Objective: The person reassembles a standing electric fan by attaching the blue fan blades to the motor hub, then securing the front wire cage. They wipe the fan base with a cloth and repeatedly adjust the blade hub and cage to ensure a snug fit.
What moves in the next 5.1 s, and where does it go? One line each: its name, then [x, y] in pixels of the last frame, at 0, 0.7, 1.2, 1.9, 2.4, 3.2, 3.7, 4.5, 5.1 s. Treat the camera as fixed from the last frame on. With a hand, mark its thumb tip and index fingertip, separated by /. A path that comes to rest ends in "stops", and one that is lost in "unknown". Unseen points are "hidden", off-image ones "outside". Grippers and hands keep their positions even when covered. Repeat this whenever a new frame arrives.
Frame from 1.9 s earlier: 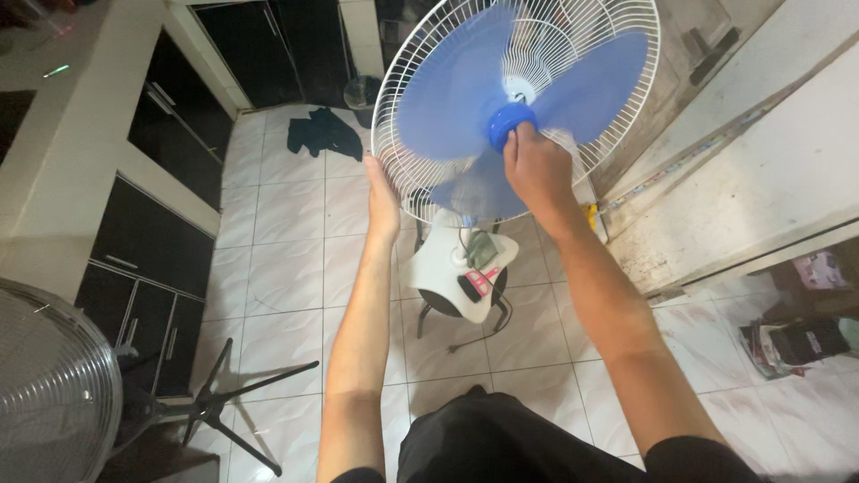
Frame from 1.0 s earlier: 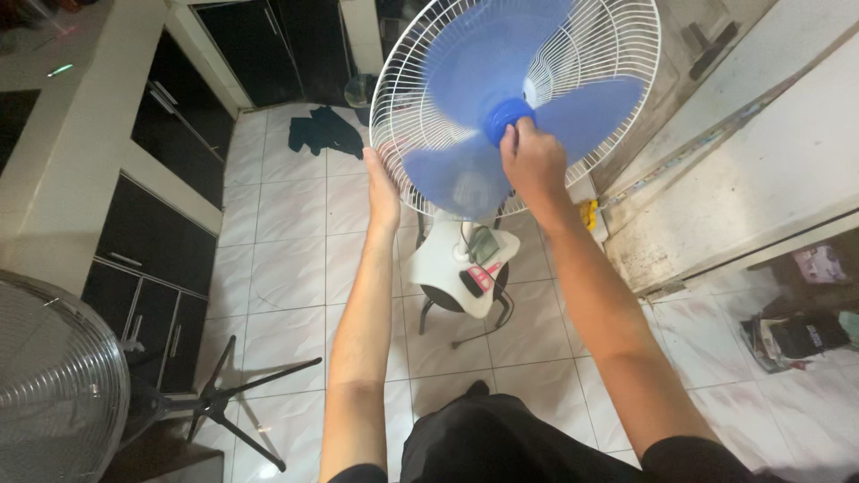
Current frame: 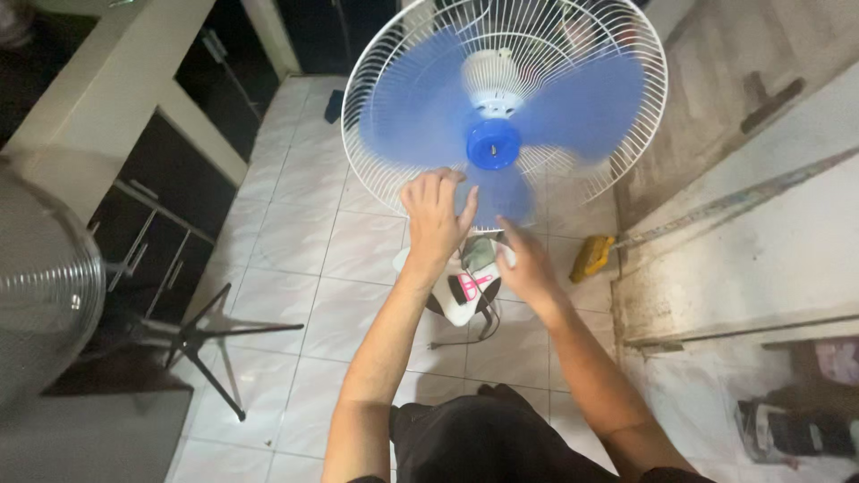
blue three-blade fan propeller: [493, 144] [505, 136] [503, 133] [492, 138] [499, 138] [495, 133] [502, 128] [514, 132] [497, 148]
left hand: [475, 190]/[461, 175] [499, 156]/[499, 148] [498, 139]/[489, 151] [487, 155]/[486, 152] [495, 148]/[487, 158] [499, 139]/[488, 151] [498, 151]/[499, 148] [503, 151]/[505, 148] [479, 182]/[455, 172]
right hand: [498, 249]/[500, 218] [551, 184]/[559, 154] [578, 97]/[576, 76] [569, 186]/[572, 179] [617, 139]/[614, 130] [528, 183]/[530, 166] [519, 193]/[526, 188] [540, 206]/[537, 199] [584, 193]/[580, 179]

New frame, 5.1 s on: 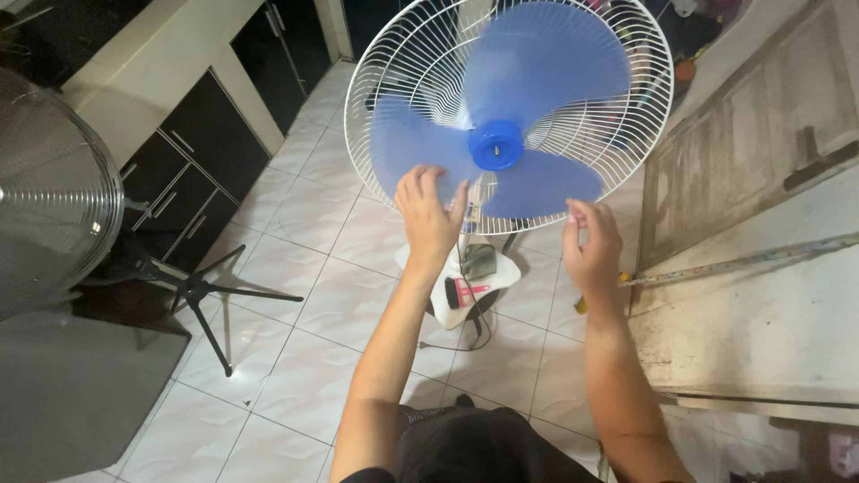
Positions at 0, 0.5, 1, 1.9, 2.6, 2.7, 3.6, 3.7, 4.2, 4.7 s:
small translucent white blade cap: hidden hidden hidden outside outside outside outside [393, 469] [444, 335] [431, 291]
left hand: [465, 184]/[442, 170] [470, 237]/[465, 208] [404, 305]/[386, 283] outside outside outside outside/[365, 464] [380, 452]/[385, 427] [454, 335]/[435, 319] [441, 299]/[418, 286]
right hand: [573, 217]/[570, 202] [595, 177]/[632, 129] [492, 305]/[489, 283] outside outside outside [438, 437]/[419, 420] [453, 406]/[434, 389] [479, 286]/[470, 275] [464, 272]/[455, 258]

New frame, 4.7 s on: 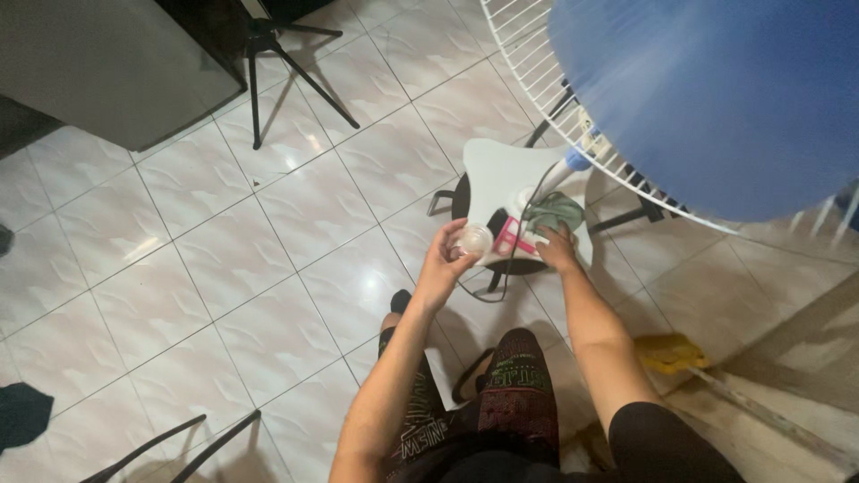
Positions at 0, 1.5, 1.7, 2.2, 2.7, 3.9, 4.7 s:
small translucent white blade cap: [472, 241] [405, 316] hidden hidden hidden hidden hidden
light green cloth: [554, 215] [466, 242] [468, 245] [472, 218] [492, 211] [472, 277] [495, 228]
left hand: [478, 254]/[466, 219] [436, 284]/[437, 252] [426, 304]/[428, 279] [453, 257]/[457, 233] [468, 258]/[461, 218] [401, 294]/[436, 281] [464, 259]/[461, 220]
right hand: [531, 238]/[534, 216] [440, 316]/[426, 285] [454, 267]/[455, 245] [461, 260]/[455, 236] [475, 219]/[480, 204] [490, 255]/[475, 239] [487, 198]/[483, 190]

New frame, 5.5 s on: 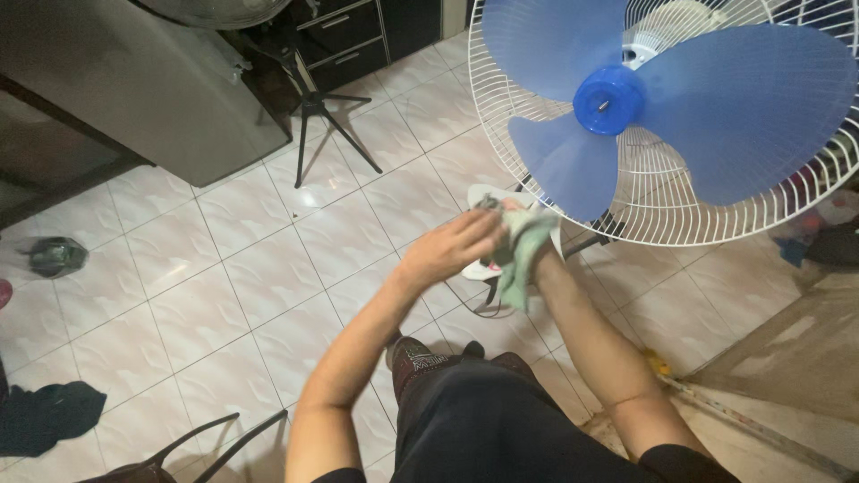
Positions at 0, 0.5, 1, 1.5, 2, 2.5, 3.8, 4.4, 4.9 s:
small translucent white blade cap: hidden hidden [457, 209] [441, 218] [430, 212] [487, 209] hidden [472, 249] [503, 257]
light green cloth: [521, 246] [477, 221] [525, 233] [487, 201] [508, 193] [511, 209] [489, 226] [538, 273] [611, 226]
left hand: [482, 241]/[499, 228] [469, 223]/[480, 230] [448, 219]/[459, 197] [442, 231]/[437, 209] [447, 229]/[431, 197] [488, 221]/[485, 192] [477, 232]/[472, 200] [476, 259]/[471, 236] [505, 268]/[502, 247]
right hand: [503, 208]/[498, 208] [482, 233]/[485, 223] [507, 206]/[511, 199] [493, 184]/[486, 182] [498, 175]/[506, 158] [487, 198]/[498, 175] [486, 215]/[482, 202] [558, 260]/[554, 263] [612, 226]/[632, 213]

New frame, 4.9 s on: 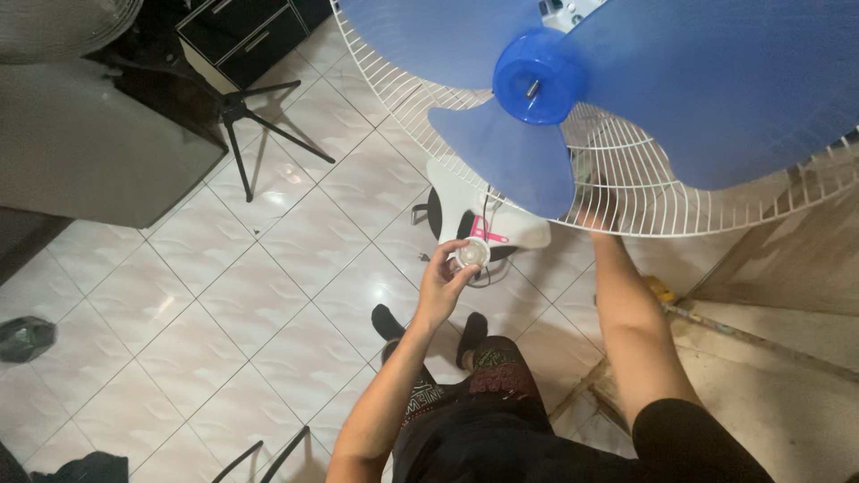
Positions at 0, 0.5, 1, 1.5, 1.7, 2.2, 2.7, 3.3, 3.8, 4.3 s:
small translucent white blade cap: [470, 255] [478, 254] [508, 143] [520, 99] [513, 93] [497, 97] [496, 84] [490, 87] [521, 91] [521, 96]
light green cloth: [580, 181] [568, 226] stops
left hand: [475, 268]/[466, 244] [485, 272]/[469, 247] [509, 171]/[492, 138] [525, 129]/[497, 91] [515, 128]/[488, 93] [513, 126]/[485, 73] [454, 115]/[494, 88] [456, 126]/[500, 92] [551, 112]/[492, 98] [515, 126]/[507, 93]
right hand: [581, 178]/[600, 159] [544, 238]/[554, 219] [533, 246]/[524, 228] [550, 231]/[550, 209] [560, 227]/[563, 203] [533, 205]/[542, 174] [619, 190]/[656, 149] [667, 179]/[703, 169] [717, 166]/[766, 134] [706, 173]/[747, 146]

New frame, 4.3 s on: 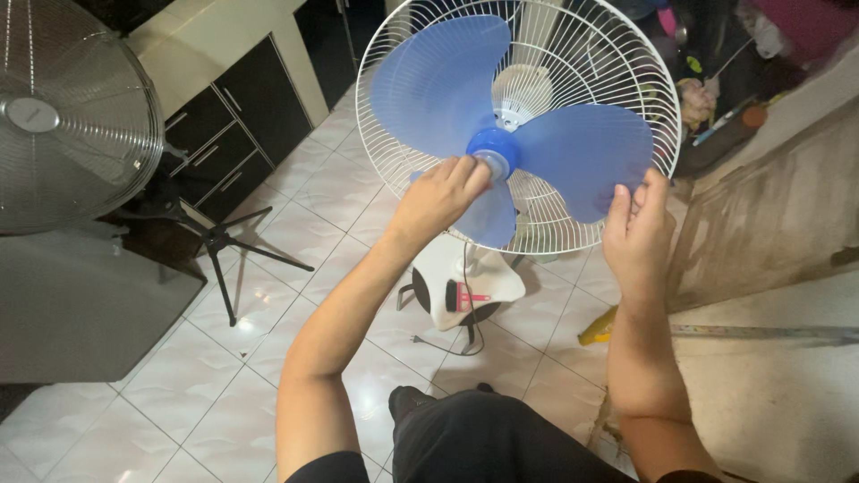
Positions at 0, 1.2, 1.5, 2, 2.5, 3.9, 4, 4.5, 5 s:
left hand: [489, 185]/[479, 165] [481, 192]/[495, 162] [478, 189]/[488, 163] [491, 159]/[465, 187] [460, 187]/[482, 162] [489, 200]/[512, 172] [489, 205]/[516, 179] [503, 176]/[465, 172] [498, 187]/[472, 164]
right hand: [621, 188]/[637, 166] [614, 192]/[629, 171] [613, 195]/[624, 176] [610, 195]/[627, 175] [609, 195]/[622, 175] [614, 197]/[640, 166] stops

